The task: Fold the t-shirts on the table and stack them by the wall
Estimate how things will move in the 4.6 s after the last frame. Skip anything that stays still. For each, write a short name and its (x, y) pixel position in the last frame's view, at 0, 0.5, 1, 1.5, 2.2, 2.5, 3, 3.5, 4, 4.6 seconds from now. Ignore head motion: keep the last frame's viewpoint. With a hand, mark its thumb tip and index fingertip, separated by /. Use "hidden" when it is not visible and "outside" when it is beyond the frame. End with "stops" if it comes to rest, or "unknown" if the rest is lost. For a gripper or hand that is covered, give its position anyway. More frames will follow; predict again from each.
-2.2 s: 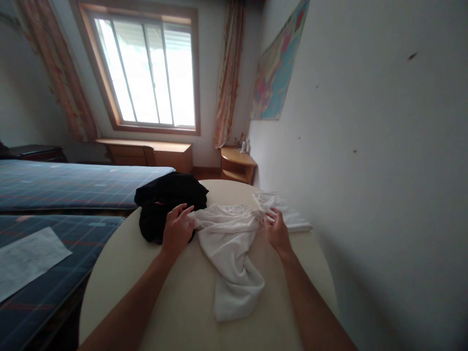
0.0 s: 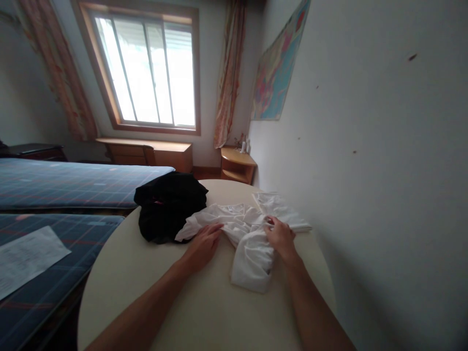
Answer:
white t-shirt: (238, 237) (229, 225) (221, 225) (220, 221) (222, 231) (223, 231) (221, 226) (220, 223) (219, 224) (216, 226)
left hand: (217, 238)/(226, 231) (192, 218)/(195, 210) (208, 231)/(209, 223) (224, 248)/(226, 227) (204, 234)/(210, 228) (202, 229)/(207, 227) (197, 224)/(201, 220) (212, 228)/(212, 229) (212, 224)/(213, 225) (185, 209)/(185, 209)
right hand: (268, 227)/(266, 217) (271, 220)/(264, 214) (237, 233)/(230, 220) (237, 233)/(232, 229) (238, 241)/(236, 235) (237, 249)/(237, 246) (233, 239)/(232, 236) (226, 240)/(228, 223) (226, 239)/(225, 231) (235, 234)/(236, 221)

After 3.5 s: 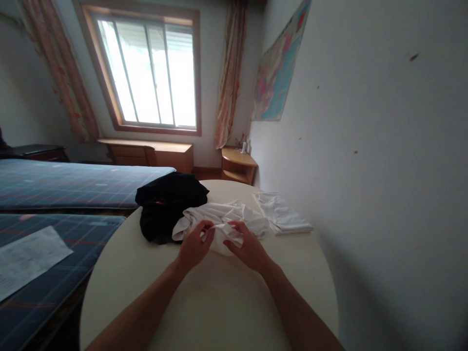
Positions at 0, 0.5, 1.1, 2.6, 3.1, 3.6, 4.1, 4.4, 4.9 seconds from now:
left hand: (213, 228)/(213, 229) (213, 225)/(214, 225) (186, 209)/(186, 209) (188, 217)/(190, 219) (189, 220)/(190, 222) (179, 215)/(181, 216) (214, 237)/(218, 226) (225, 246)/(229, 241) (211, 229)/(210, 231)
right hand: (227, 241)/(229, 224) (227, 240)/(225, 231) (236, 235)/(237, 222) (232, 237)/(232, 240) (227, 247)/(227, 247) (237, 229)/(238, 231) (229, 240)/(230, 240) (226, 244)/(226, 243) (243, 241)/(239, 229)

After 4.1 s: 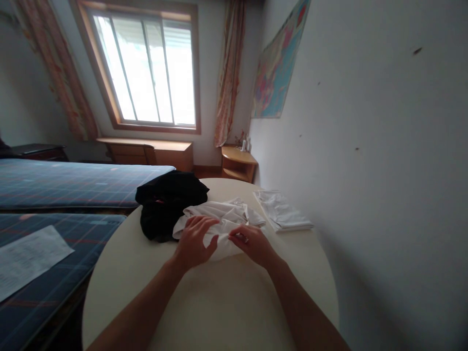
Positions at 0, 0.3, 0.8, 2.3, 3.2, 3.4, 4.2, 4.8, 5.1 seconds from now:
white t-shirt: (222, 224) (220, 221) (221, 226) (221, 229) (224, 228) (225, 230) (230, 274) (229, 277) (229, 278)
left hand: (215, 235)/(219, 224) (225, 244)/(229, 240) (211, 227)/(210, 230) (194, 215)/(195, 215) (197, 219)/(198, 218) (203, 222)/(204, 222) (191, 328)/(199, 326) outside/(171, 334) outside
right hand: (229, 238)/(230, 238) (227, 242)/(227, 241) (244, 239)/(240, 227) (256, 243)/(257, 242) (273, 217)/(272, 210) (277, 215)/(275, 207) (313, 321)/(293, 318) (323, 312)/(312, 319) unknown

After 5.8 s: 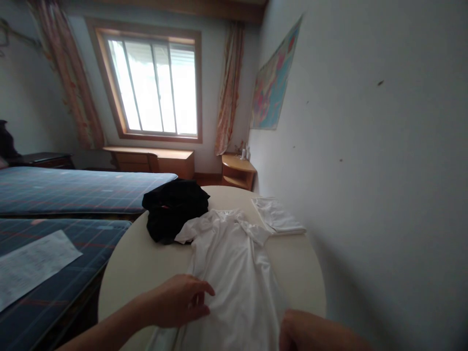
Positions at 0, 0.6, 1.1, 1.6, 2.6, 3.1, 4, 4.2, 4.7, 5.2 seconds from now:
white t-shirt: (228, 277) (225, 283) (223, 280) (229, 271) (223, 271) (215, 273) (217, 273) (218, 274) (222, 275) (223, 273)
left hand: (205, 311)/(216, 297) (201, 252)/(203, 249) (188, 220)/(189, 221) unknown
right hand: outside (255, 275)/(258, 277) (269, 225)/(268, 226) (277, 212)/(271, 211) (272, 227)/(269, 226) (219, 297)/(214, 264) (237, 289)/(229, 267) (252, 238)/(250, 235) (260, 221)/(261, 221) (255, 214)/(253, 213)

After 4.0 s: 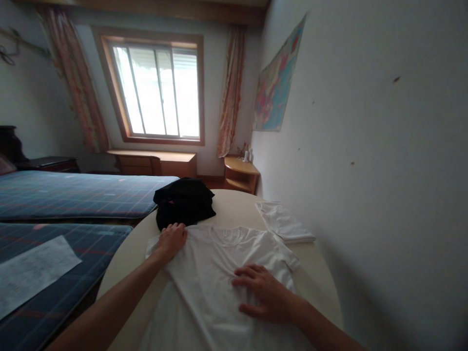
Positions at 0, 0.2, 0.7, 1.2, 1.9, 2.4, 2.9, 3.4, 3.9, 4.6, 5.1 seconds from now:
white t-shirt: (219, 288) (221, 288) (225, 289) (226, 287) (205, 294) (215, 292) stops
left hand: (185, 230)/(184, 230) (181, 224)/(183, 224) (183, 218)/(183, 218) (196, 228)/(201, 221) (186, 260)/(189, 242) (208, 239)/(209, 230) (217, 239)/(213, 228) (230, 256)/(234, 239) (230, 264)/(244, 251) (232, 266)/(246, 255) (235, 252)/(237, 239)
right hand: (242, 308)/(233, 281) (257, 249)/(254, 245) (265, 228)/(266, 229) (260, 221)/(258, 220) (202, 299)/(204, 265) (234, 251)/(231, 245) (240, 239)/(240, 232) (271, 248)/(272, 251) (280, 234)/(283, 233) (283, 235)/(289, 228) (293, 243)/(293, 238)

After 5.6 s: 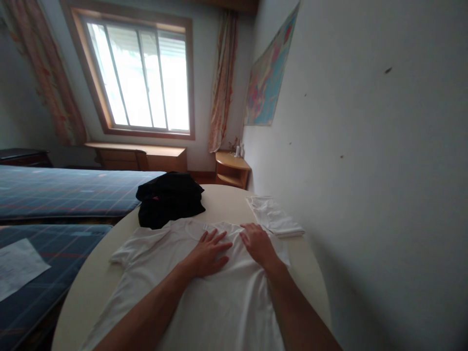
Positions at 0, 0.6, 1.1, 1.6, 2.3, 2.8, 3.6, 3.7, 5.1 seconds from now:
left hand: (225, 260)/(233, 245) (224, 253)/(226, 237) (222, 253)/(224, 235) (227, 267)/(234, 245) (223, 252)/(230, 235) (226, 256)/(232, 249) (228, 272)/(240, 257) (231, 278)/(245, 263) (211, 234)/(213, 224)
right hand: (244, 233)/(242, 227) (231, 248)/(238, 231) (230, 252)/(242, 229) (276, 242)/(283, 248) (244, 228)/(244, 221) (248, 251)/(250, 244) (250, 237)/(252, 241) (251, 234)/(252, 237) (211, 250)/(212, 235)

